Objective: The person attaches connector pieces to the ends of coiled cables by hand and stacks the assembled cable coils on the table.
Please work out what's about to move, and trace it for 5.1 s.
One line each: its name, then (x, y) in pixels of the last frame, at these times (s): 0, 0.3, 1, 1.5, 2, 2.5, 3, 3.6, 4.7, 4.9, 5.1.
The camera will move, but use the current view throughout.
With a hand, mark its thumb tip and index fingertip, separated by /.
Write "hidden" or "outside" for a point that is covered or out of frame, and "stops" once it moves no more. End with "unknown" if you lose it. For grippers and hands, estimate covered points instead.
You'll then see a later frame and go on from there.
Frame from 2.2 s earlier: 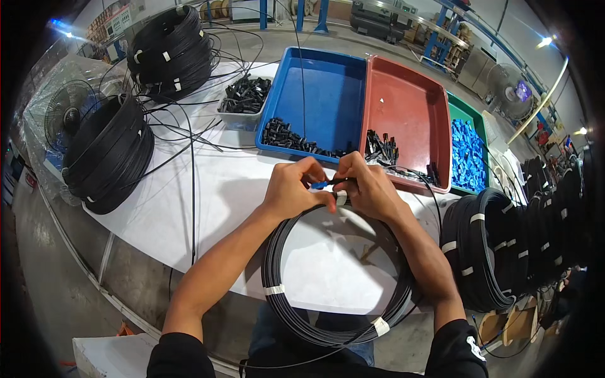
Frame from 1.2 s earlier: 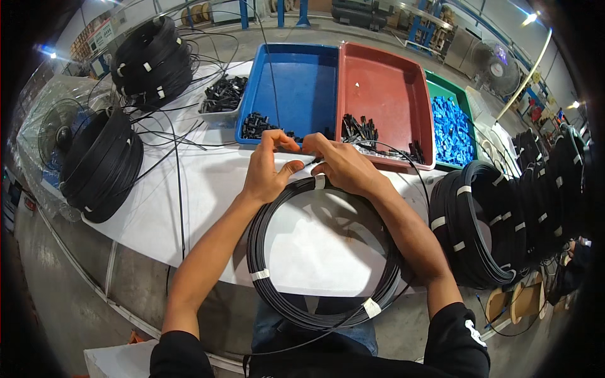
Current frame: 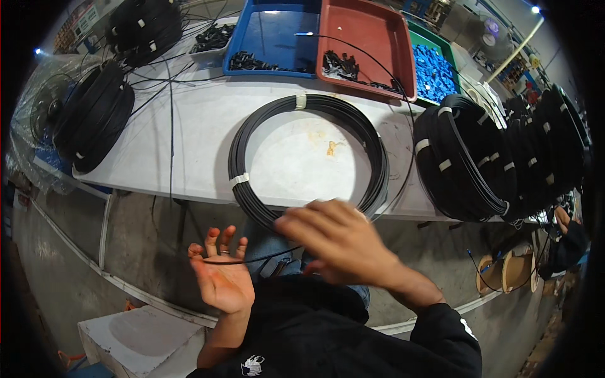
black cable coil with white tape: (308, 165) (309, 165) (265, 182) (351, 169) (360, 182) (374, 93) (317, 68) (294, 60) (503, 116) (506, 115) (481, 124)
blue cable connector: (304, 34) (306, 34) outside hidden hidden hidden hidden hidden hidden hidden hidden
left hand: (192, 263)/(200, 247) (195, 259)/(217, 246) (289, 252)/(307, 224) (221, 311)/(172, 287) (242, 103)/(258, 4) (264, 60)/(274, 10) (160, 99)/(174, 94) (173, 147)/(196, 110) (462, 89)/(369, 52) (480, 91)/(425, 28) (464, 108)/(421, 58)
right hand: (314, 269)/(280, 223) (286, 236)/(251, 212) (376, 298)/(541, 121) (437, 177)/(445, 94) (430, 171)/(419, 84) (531, 110)/(502, 24) (467, 187)/(469, 76) (414, 231)/(400, 174) (530, 219)/(542, 202) (538, 187)/(538, 181) (520, 175)/(522, 181)

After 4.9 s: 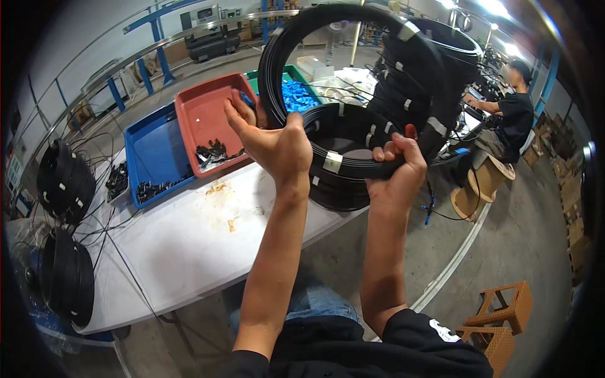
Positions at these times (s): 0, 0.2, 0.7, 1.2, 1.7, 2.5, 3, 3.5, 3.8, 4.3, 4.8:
black cable coil with white tape: (355, 93) (345, 115) (354, 129) (356, 129) (350, 130) (353, 132) (352, 131) (351, 133) (353, 132) (358, 133) (335, 95)
left hand: (291, 114)/(227, 102) (299, 130)/(246, 119) (312, 128)/(279, 99) (310, 128)/(303, 104) (306, 127)/(289, 107) (305, 126)/(299, 116) (295, 122)/(293, 119) (312, 122)/(283, 112) (315, 153)/(301, 131) (331, 145)/(298, 130) (267, 143)/(202, 121)
right hand: (400, 135)/(405, 126) (388, 134)/(394, 137) (400, 141)/(395, 146) (405, 150)/(399, 172) (377, 178)/(387, 122) (385, 182)/(381, 143) (416, 177)/(413, 150) (405, 115)/(408, 106) (387, 115)/(391, 99) (384, 114)/(387, 91) (361, 21)/outside

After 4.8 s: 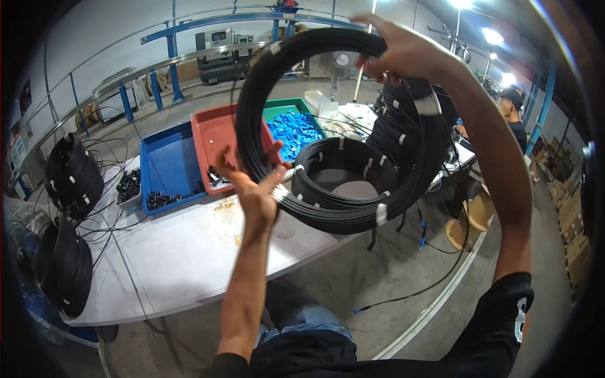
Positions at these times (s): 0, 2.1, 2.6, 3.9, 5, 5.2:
black cable coil with white tape: (340, 130) (439, 198) (364, 180) (353, 174) (351, 165) (344, 162)
left hand: (282, 166)/(229, 141) (368, 147)/(309, 125) (310, 147)/(308, 120) (348, 132)/(336, 116) (333, 131)/(321, 128) (311, 118)/(297, 124)
right hand: (364, 70)/(351, 39) (480, 115)/(468, 101) (399, 147)/(404, 147) (414, 166)/(424, 165) (411, 172)/(413, 164) (416, 181)/(422, 167)

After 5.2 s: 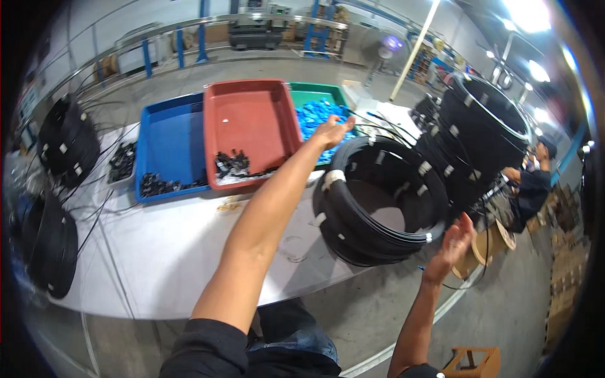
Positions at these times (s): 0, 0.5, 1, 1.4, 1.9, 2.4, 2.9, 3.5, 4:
black cable coil with white tape: (57, 125) (57, 125) (57, 125) (57, 125) (57, 125) (62, 114) (34, 117) (42, 202) (50, 305)
left hand: (350, 114)/(329, 115) (207, 177)/(216, 158) (47, 240)/(40, 225) (28, 190)/(24, 183) (37, 193)/(28, 189) (52, 138)/(36, 157) (25, 143)/(21, 152) unknown
right hand: (455, 229)/(464, 212) (327, 251)/(325, 233) (128, 213)/(118, 215) (83, 173)/(79, 174) (65, 143)/(71, 136) (77, 105)/(94, 90) unknown

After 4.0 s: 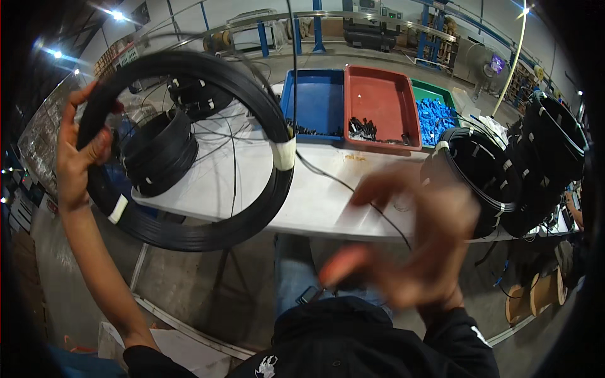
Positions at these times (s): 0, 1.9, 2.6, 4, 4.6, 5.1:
black cable coil with white tape: (187, 151) (333, 141) (346, 229) (352, 223) stops
left hand: (107, 130)/(98, 83) (124, 207)/(186, 155) (309, 226)/(285, 202) (103, 258)/(97, 241) (327, 136)/(337, 127) (326, 118)/(330, 109)
right hand: (319, 252)/(358, 176) (394, 45)/(391, 42) (380, 211)/(385, 191) (378, 110)/(381, 109) (381, 120)/(380, 119) (382, 119)/(381, 120)

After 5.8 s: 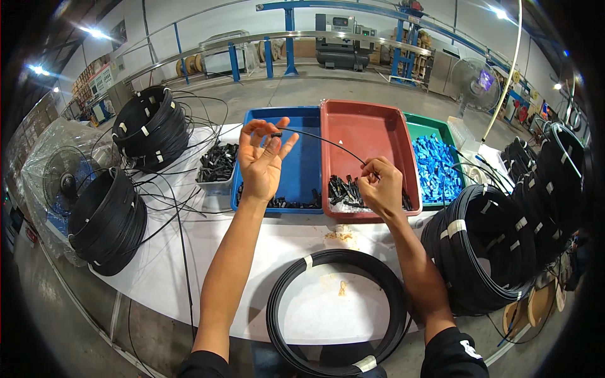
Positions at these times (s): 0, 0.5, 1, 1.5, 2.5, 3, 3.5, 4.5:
black cable coil with white tape: (337, 315) (337, 312) (336, 315) (337, 314) (338, 312) (340, 312) (349, 309) (362, 307)
small black connector piece: (275, 135) (299, 157) hidden hidden hidden hidden hidden hidden
small black connector piece: hidden hidden hidden (312, 189) (309, 163) (318, 172) (334, 178) hidden
left hand: (276, 141)/(264, 122) (300, 158)/(287, 138) (292, 186)/(303, 171) (307, 193)/(311, 176) (308, 170)/(291, 141) (312, 174)/(312, 157) (331, 179)/(322, 161) (338, 192)/(341, 185)
right hand: (365, 177)/(365, 175) (342, 182)/(343, 164) (348, 177)/(344, 168) (342, 181)/(339, 174) (353, 175)/(347, 168) (347, 182)/(341, 171) (342, 185)/(340, 175) (364, 150)/(368, 139)

